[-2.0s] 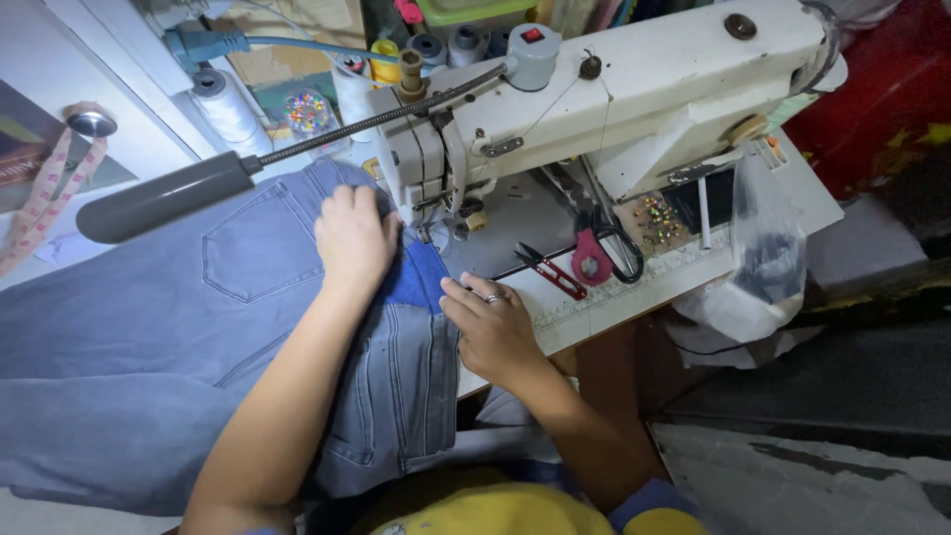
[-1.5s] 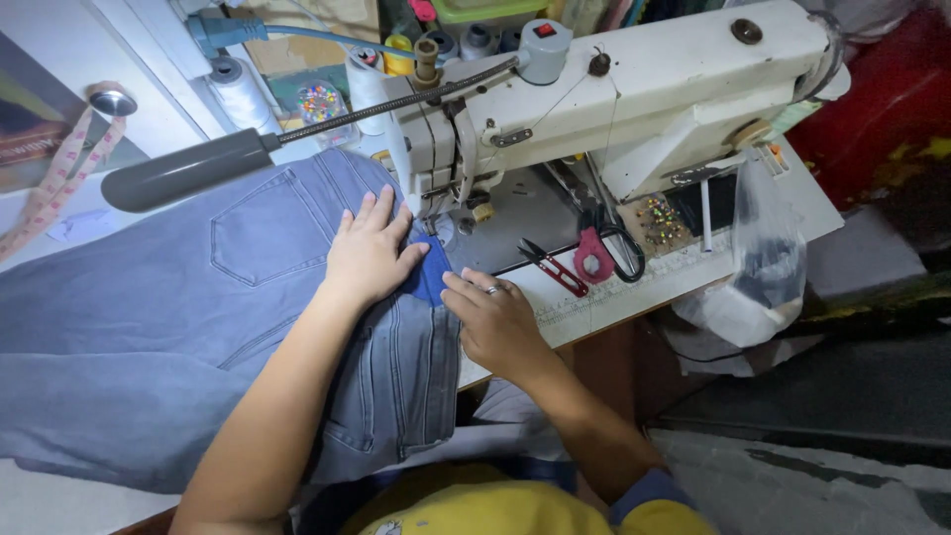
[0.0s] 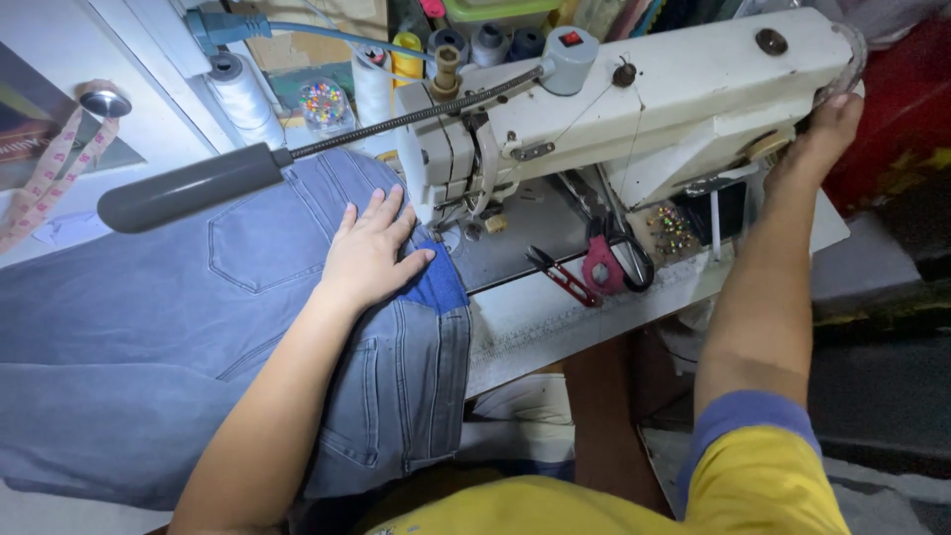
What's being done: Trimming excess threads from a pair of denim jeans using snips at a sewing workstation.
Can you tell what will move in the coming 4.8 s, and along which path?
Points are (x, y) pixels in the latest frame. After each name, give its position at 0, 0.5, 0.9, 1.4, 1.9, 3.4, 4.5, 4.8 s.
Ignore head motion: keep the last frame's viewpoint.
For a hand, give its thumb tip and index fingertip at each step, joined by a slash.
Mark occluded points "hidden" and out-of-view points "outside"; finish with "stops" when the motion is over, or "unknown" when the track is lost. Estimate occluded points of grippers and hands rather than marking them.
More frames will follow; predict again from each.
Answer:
blue denim jeans: (245, 324) (242, 330) (246, 338) (245, 346) (249, 345) (247, 335) stops
sewing machine handwheel: (846, 64) (864, 91) stops
metal reverse-stitch lever: (719, 181) (719, 181) (719, 181) (719, 181) (719, 181) (722, 198) (730, 198) (730, 198)
left hand: (430, 256)/(415, 206) (428, 258)/(411, 207) (418, 262)/(421, 242) (439, 300)/(435, 265) (435, 293)/(433, 259) (440, 304)/(435, 267) (435, 294)/(435, 264) (433, 285)/(433, 257)
right hand: (839, 96)/(829, 92) (506, 328)/(489, 309) (478, 329)/(444, 312) (479, 335)/(444, 313) (479, 332)/(441, 308) (702, 214)/(697, 205) (476, 333)/(455, 313) (477, 327)/(453, 307)

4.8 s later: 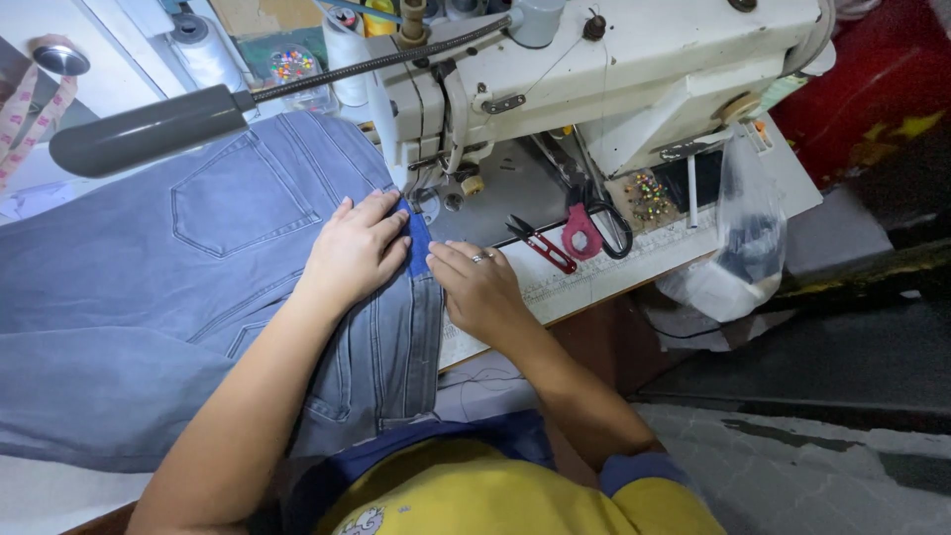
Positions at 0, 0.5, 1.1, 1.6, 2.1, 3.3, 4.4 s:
blue denim jeans: (218, 293) (219, 279) (217, 274) (220, 273) (211, 266) (203, 274) (203, 266)
left hand: (407, 243)/(407, 216) (397, 224)/(397, 199) (411, 247)/(412, 225) (409, 239)/(409, 216) (399, 215)/(396, 191) (389, 252)/(409, 223) (405, 245)/(402, 209)
right hand: (452, 282)/(428, 263) (448, 264)/(423, 246) (443, 283)/(421, 267) (442, 271)/(424, 259) (439, 247)/(413, 234) (455, 276)/(435, 260) (675, 172)/(666, 157)

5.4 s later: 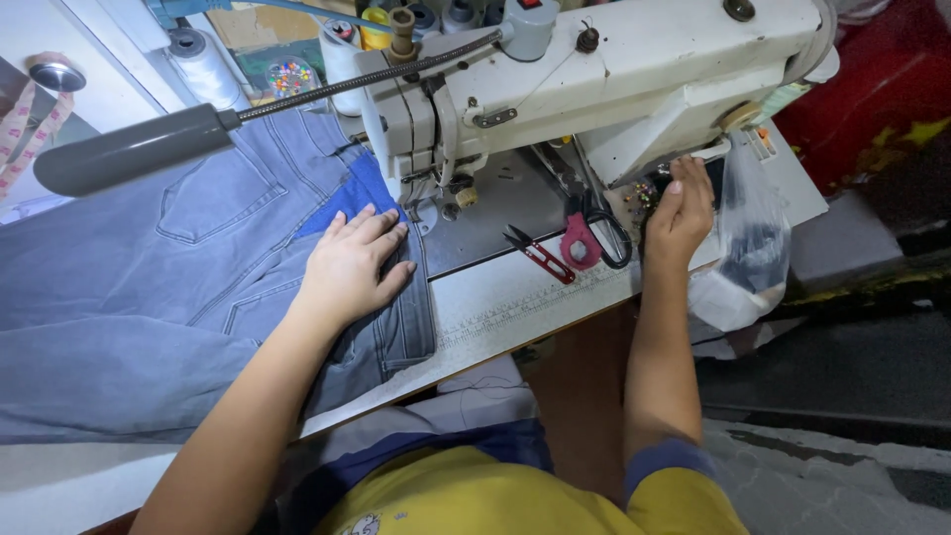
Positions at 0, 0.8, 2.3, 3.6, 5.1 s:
blue denim jeans: (204, 278) (202, 275) (205, 283) (188, 326) (170, 330)
red thread snips: (541, 256) (541, 256) (541, 256) (541, 256) (392, 268)
left hand: (408, 267)/(405, 228) (406, 264)/(402, 224) (401, 246)/(367, 229) (387, 287)/(381, 258) (384, 241)/(386, 253)
right hand: (679, 179)/(674, 158) (674, 176)/(658, 180) (685, 181)/(685, 155) (842, 83)/(866, 66) (393, 278)/(389, 282)

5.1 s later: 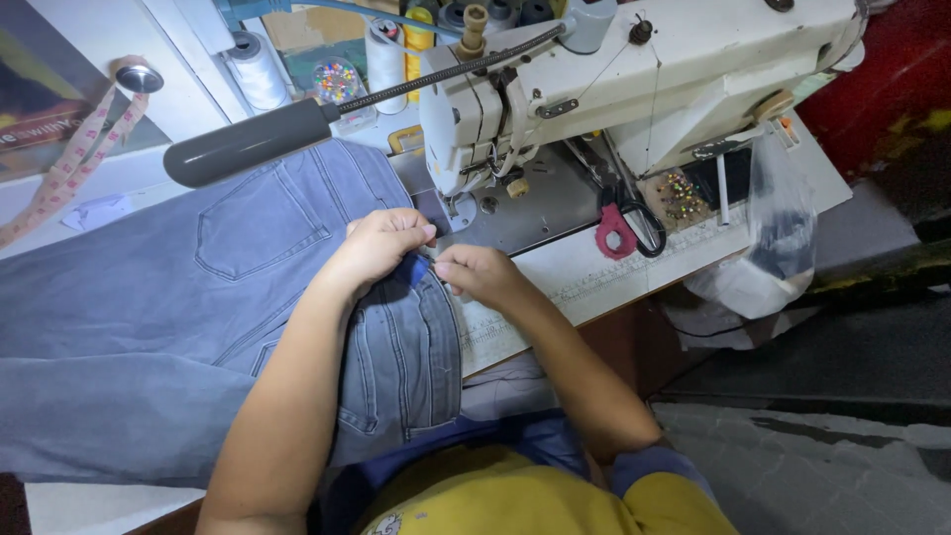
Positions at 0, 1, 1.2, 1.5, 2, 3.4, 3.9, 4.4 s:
blue denim jeans: (235, 320) (239, 323) (241, 323) (240, 324) (241, 324) (217, 335) (210, 336) (208, 334)
red thread snips: (435, 259) (427, 262) (425, 262) (420, 260) (481, 256) (401, 268) (408, 256) (396, 239)
left hand: (431, 232)/(431, 244) (426, 226)/(423, 242) (424, 223)/(421, 237) (422, 220)/(420, 233) (435, 249)/(424, 265) (383, 258)/(391, 241) (336, 224)/(348, 246) (347, 226)/(357, 252)
right hand: (439, 268)/(433, 272) (430, 273)/(425, 268) (428, 277)/(427, 270) (421, 275)/(421, 273) (462, 275)/(463, 244) (412, 272)/(405, 288) (402, 259)/(407, 239) (393, 246)/(405, 241)

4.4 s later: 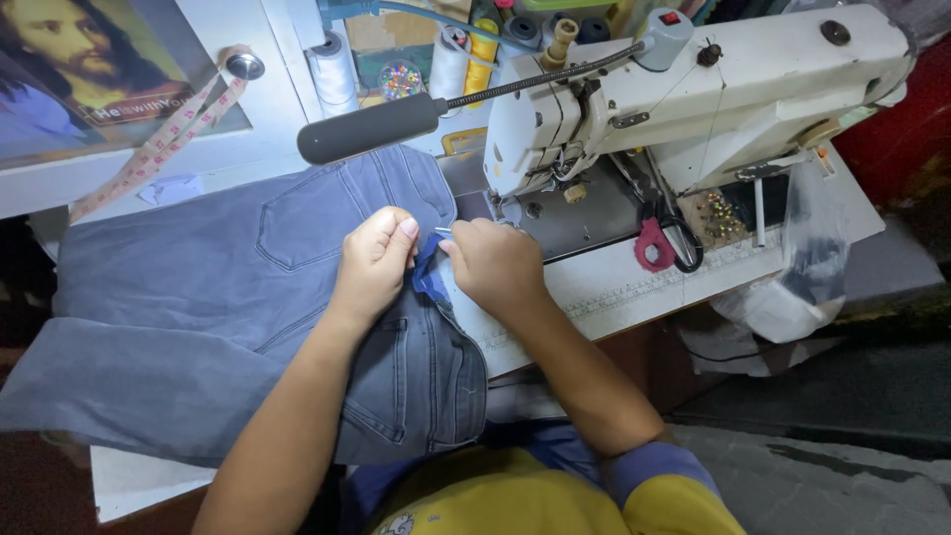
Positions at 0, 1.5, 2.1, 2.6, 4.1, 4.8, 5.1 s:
blue denim jeans: (278, 309) (357, 220) (328, 207) (283, 307) stops
red thread snips: (450, 235) (949, 205) hidden hidden (616, 263) stops
left hand: (412, 217)/(417, 243) (426, 277)/(442, 244) (400, 259)/(439, 217) (397, 254)/(409, 210) (555, 180)/(546, 168) (521, 189)/(512, 202) (570, 187)/(548, 188)
right hand: (450, 241)/(459, 237) (932, 197)/(924, 197) (824, 201)/(826, 205) (949, 215)/(920, 195) (574, 285)/(567, 278) (621, 291)/(614, 288) (599, 294)/(595, 291)

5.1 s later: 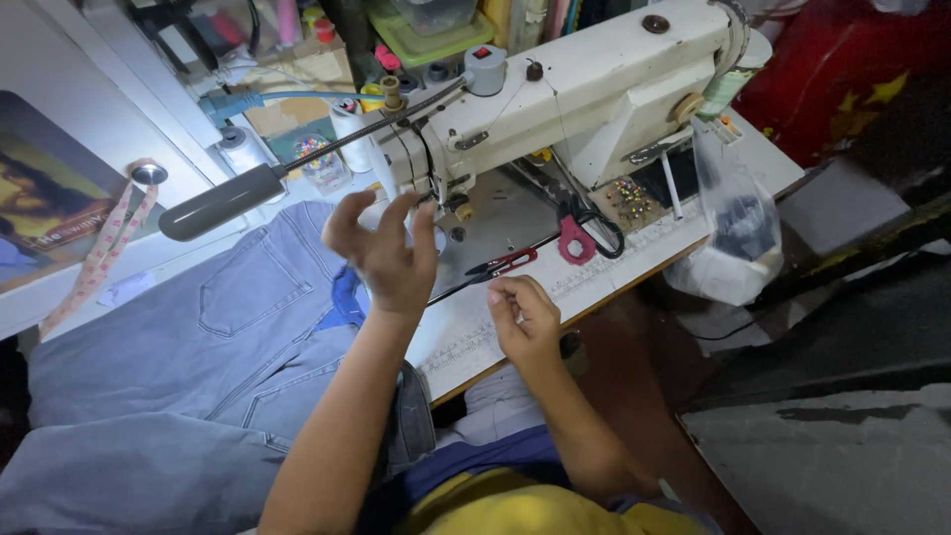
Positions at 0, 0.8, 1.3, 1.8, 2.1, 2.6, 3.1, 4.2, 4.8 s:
left hand: (428, 203)/(412, 208) (420, 191)/(422, 198) (405, 282)/(403, 292) (420, 329)/(417, 328) (410, 236)/(375, 225) (412, 217)/(376, 186) (406, 216)/(374, 182) (408, 231)/(378, 179) (394, 236)/(381, 194)
right hand: (492, 290)/(489, 288) (521, 278)/(514, 276) (487, 291)/(479, 285) (449, 237)/(428, 227) (421, 248)/(413, 243) (422, 237)/(419, 242) (422, 257)/(419, 251) (461, 263)/(452, 266) (457, 236)/(457, 232)

